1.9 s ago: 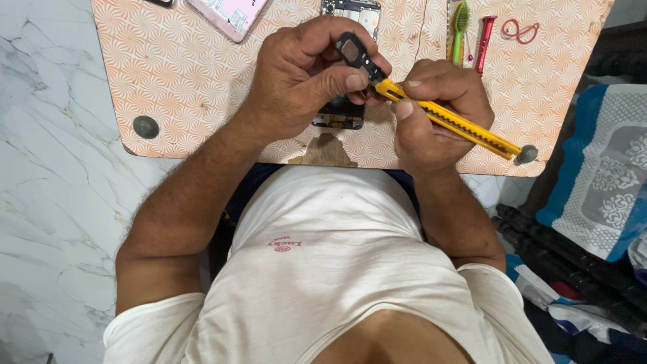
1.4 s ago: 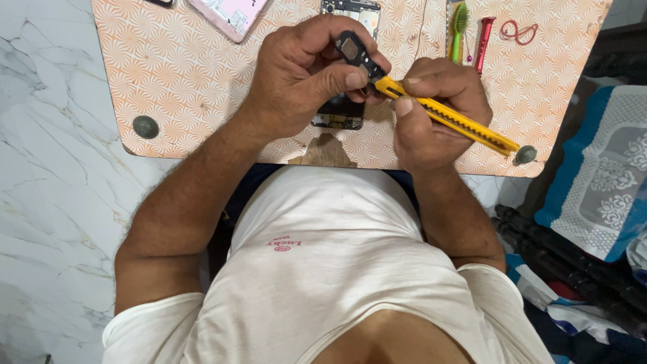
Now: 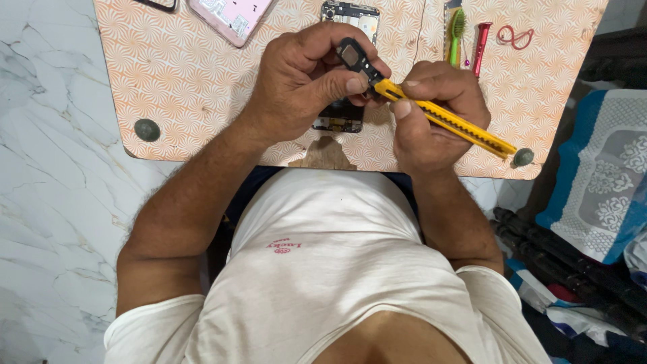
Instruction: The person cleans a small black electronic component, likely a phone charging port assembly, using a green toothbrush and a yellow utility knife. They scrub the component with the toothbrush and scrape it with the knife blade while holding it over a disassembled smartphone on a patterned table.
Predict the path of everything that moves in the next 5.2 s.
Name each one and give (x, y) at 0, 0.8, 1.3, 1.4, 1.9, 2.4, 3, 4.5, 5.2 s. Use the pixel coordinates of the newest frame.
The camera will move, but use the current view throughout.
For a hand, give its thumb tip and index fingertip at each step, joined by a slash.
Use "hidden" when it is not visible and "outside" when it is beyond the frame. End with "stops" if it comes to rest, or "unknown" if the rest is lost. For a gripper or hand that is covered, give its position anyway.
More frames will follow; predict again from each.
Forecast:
small black electronic component: (360, 67) (360, 66) (360, 67) (360, 66) (359, 64) (359, 68) (364, 72) (364, 83) (348, 68)
yellow utility knife: (445, 118) (445, 121) (447, 120) (446, 121) (446, 117) (445, 120) (452, 124) (445, 101) (542, 108)
left hand: (362, 81)/(367, 67) (361, 81)/(367, 69) (362, 81)/(367, 67) (361, 81)/(366, 69) (363, 80)/(367, 67) (362, 80)/(366, 67) (365, 89)/(369, 68) (359, 96)/(372, 65) (349, 82)/(354, 56)
right hand: (401, 99)/(418, 88) (402, 102)/(419, 89) (403, 102)/(421, 90) (403, 102)/(420, 90) (402, 101)/(421, 90) (401, 101)/(419, 90) (405, 103)/(422, 89) (406, 88)/(422, 69) (528, 84)/(541, 79)

